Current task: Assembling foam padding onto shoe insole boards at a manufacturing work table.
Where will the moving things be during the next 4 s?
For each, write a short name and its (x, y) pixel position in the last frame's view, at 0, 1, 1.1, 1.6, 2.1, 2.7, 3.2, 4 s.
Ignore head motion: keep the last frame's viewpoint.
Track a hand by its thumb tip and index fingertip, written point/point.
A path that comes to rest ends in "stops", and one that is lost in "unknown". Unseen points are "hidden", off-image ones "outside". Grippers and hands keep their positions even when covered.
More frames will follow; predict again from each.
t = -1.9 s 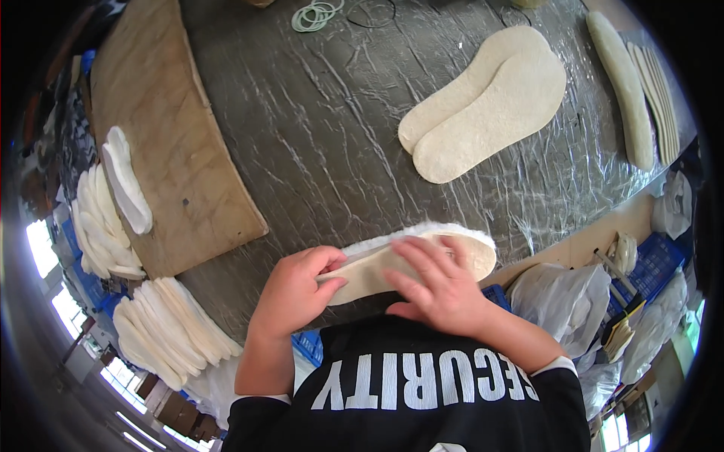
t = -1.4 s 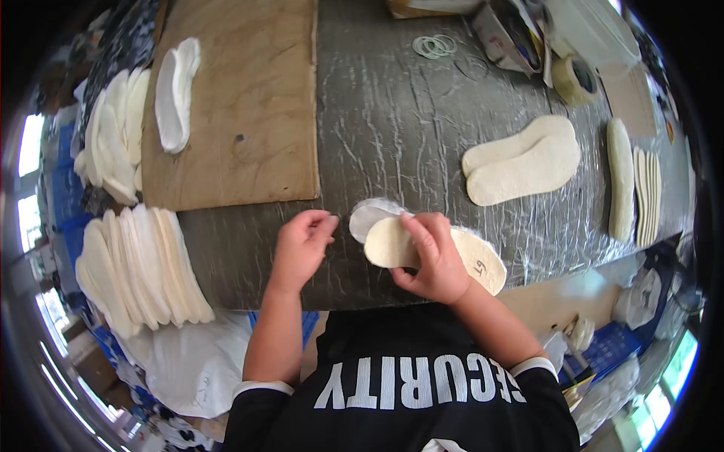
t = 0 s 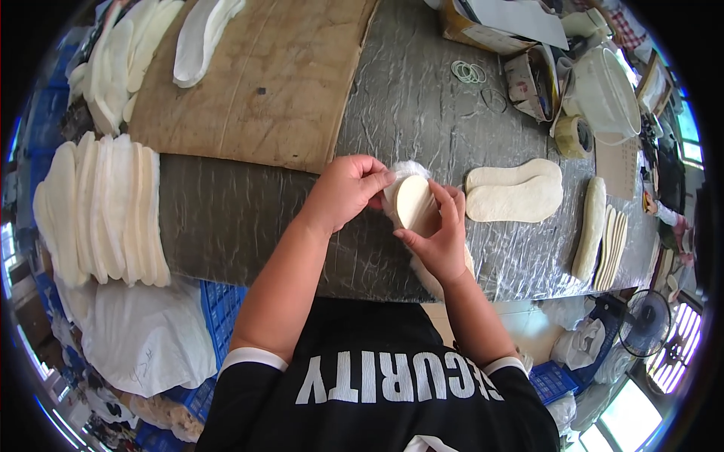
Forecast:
cream insole board with white fluffy padding: (423, 226) (362, 252) (360, 254) (371, 255) (405, 258) (416, 265) (442, 254) (440, 266)
left hand: (391, 174)/(391, 183) (272, 234)/(274, 233) (268, 235)/(270, 234) (269, 221)/(274, 220) (406, 284)/(417, 256) (403, 279)/(412, 270) (438, 272)/(432, 254) (454, 255)/(453, 248)
right hand: (392, 236)/(429, 183) (403, 269)/(416, 238) (404, 276)/(414, 250) (416, 296)/(424, 274) (421, 299)/(432, 279) (424, 296)/(439, 284) (473, 260)/(448, 216) (459, 232)/(432, 207)

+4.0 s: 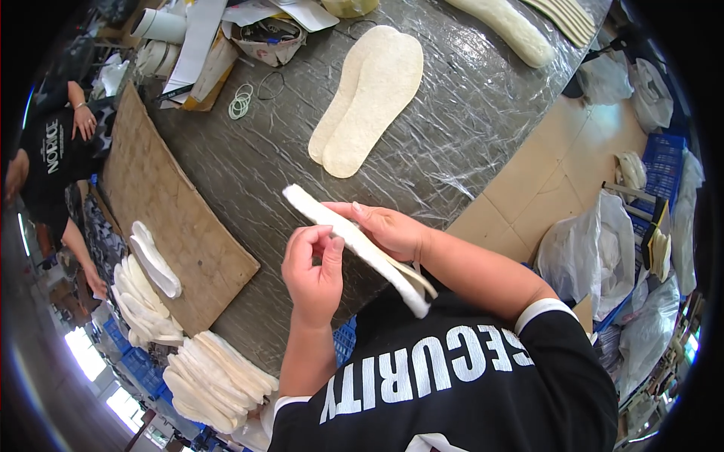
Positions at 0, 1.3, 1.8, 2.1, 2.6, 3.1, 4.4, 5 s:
cream insole board with white fluffy padding: (359, 246) (371, 265) (379, 268) (383, 265) (385, 257) (380, 242) (404, 230) (396, 213)
left hand: (342, 238)/(336, 235) (362, 280)/(361, 269) (394, 282)/(385, 264) (405, 277)/(394, 257) (390, 267)/(389, 253) (384, 248)/(387, 238) (388, 253)/(383, 240) (389, 234)/(380, 215)
right hand: (349, 204)/(319, 211) (386, 227)/(361, 227) (424, 265)/(416, 246) (425, 264)/(417, 247) (427, 258)/(422, 243) (423, 244)/(420, 237) (431, 243)/(427, 162) (401, 237)/(405, 142)

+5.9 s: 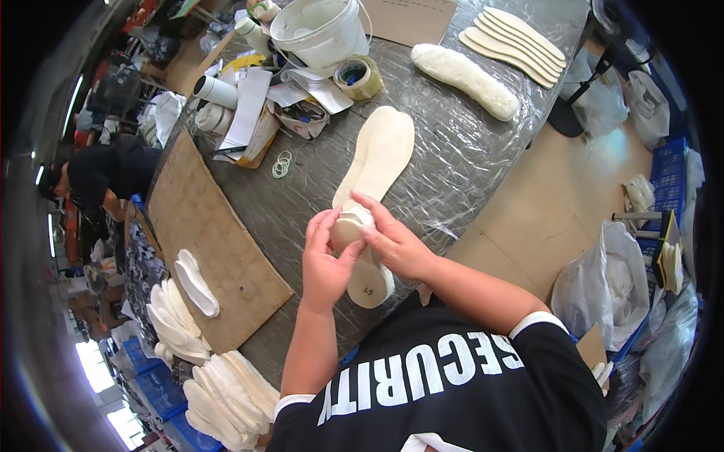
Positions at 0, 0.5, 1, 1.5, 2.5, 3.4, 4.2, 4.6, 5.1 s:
cream insole board with white fluffy padding: (362, 255) (352, 275) (358, 274) (398, 306) (394, 322) (385, 313) (416, 303) (408, 303) (400, 309)
left hand: (360, 241)/(338, 212) (297, 263)/(308, 252) (292, 222)/(300, 229) (330, 284)/(324, 275) (365, 326)/(358, 321) (355, 318)/(349, 315) (375, 310)/(367, 301) (364, 313)/(359, 304) (360, 312)/(356, 305)
right hand: (362, 232)/(352, 197) (348, 258)/(348, 241) (335, 259)/(340, 257) (358, 278)/(365, 284) (365, 288)/(373, 300) (370, 305)/(372, 311) (386, 276)/(392, 289) (376, 281)/(383, 294) (378, 298)/(378, 296)

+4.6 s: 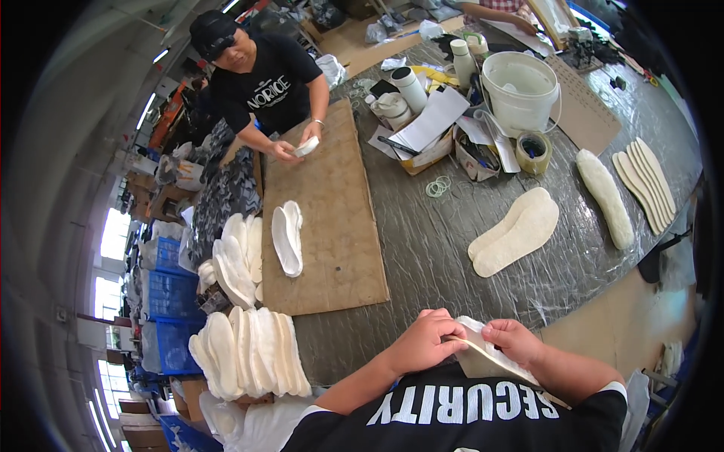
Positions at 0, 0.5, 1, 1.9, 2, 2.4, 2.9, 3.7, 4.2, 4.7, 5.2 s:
cream insole board with white fluffy padding: (498, 359) (496, 361) (477, 335) (472, 332) (477, 331) (482, 333) (464, 330) (474, 332) (482, 319) (475, 309) (475, 310)
left hand: (461, 351)/(461, 342) (460, 349)/(460, 342) (441, 330)/(437, 325) (413, 317)/(413, 318) (405, 301)/(405, 305) (273, 285)/(270, 283) (362, 287)/(361, 273) (447, 316)/(455, 302) (454, 317)/(454, 320) (454, 310)/(449, 318) (452, 311)/(448, 318)
right hand: (480, 330)/(479, 343) (495, 344)/(482, 343) (488, 349)/(499, 330) (490, 344)/(501, 328) (493, 346)/(504, 331) (495, 350)/(505, 334) (475, 343)/(483, 326) (480, 345)/(484, 331) (483, 322)/(481, 313) (455, 341)/(458, 317) (451, 345)/(447, 331)

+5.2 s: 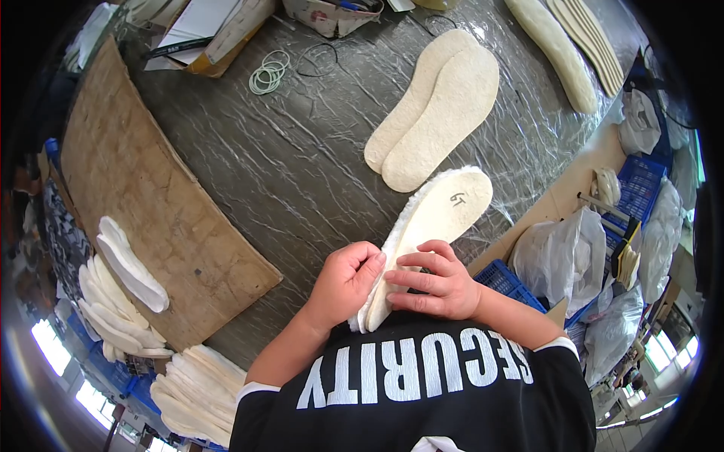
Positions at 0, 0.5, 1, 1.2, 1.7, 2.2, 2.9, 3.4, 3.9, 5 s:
left hand: (382, 260)/(379, 268) (386, 267)/(383, 277) (387, 268)/(384, 279) (387, 270)/(386, 277) (361, 289)/(364, 293) (362, 289)/(365, 297) (361, 302)/(359, 302) (358, 305)/(352, 299) (360, 308)/(352, 303) (361, 289)/(347, 279)
right hand: (403, 305)/(392, 298) (402, 286)/(393, 241) (395, 296)/(409, 257) (395, 297)/(410, 259) (396, 279)/(406, 255) (388, 302)/(380, 291) (383, 300)/(380, 286) (379, 300)/(376, 282) (380, 299)/(372, 270) (375, 287)/(374, 265)

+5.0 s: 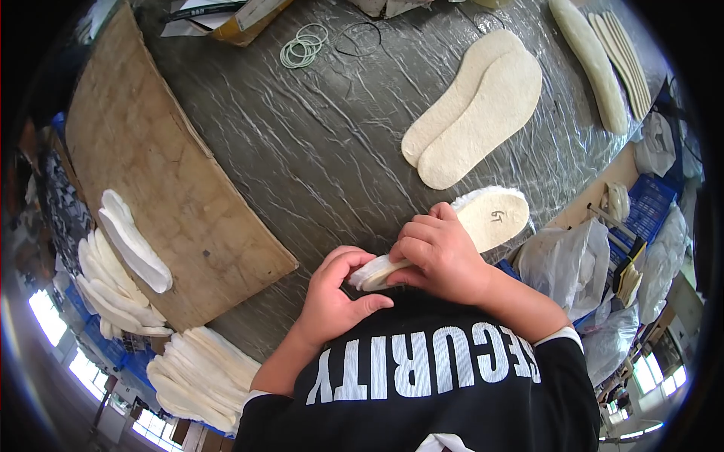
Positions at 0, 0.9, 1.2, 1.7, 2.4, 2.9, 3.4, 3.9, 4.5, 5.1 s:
cream insole board with white fluffy padding: (438, 242) (435, 245) (433, 247) (422, 244) (452, 299) (466, 312) (477, 308) (483, 312) (476, 317) (463, 318)
left hand: (384, 285)/(369, 273) (387, 280)/(371, 267) (385, 281)/(371, 248) (364, 270)/(344, 225) (403, 311)/(384, 289) (417, 317)/(421, 318) (429, 320)/(428, 319) (453, 314)/(457, 308) (457, 332)/(459, 330) (440, 323)/(441, 325)
right hand: (397, 283)/(399, 261) (409, 281)/(415, 258) (405, 281)/(416, 259) (412, 281)/(380, 230) (444, 311)/(388, 264) (437, 294)/(411, 310) (436, 281)/(414, 295) (448, 278)/(421, 295) (433, 286)/(413, 296) (482, 313)/(443, 305)

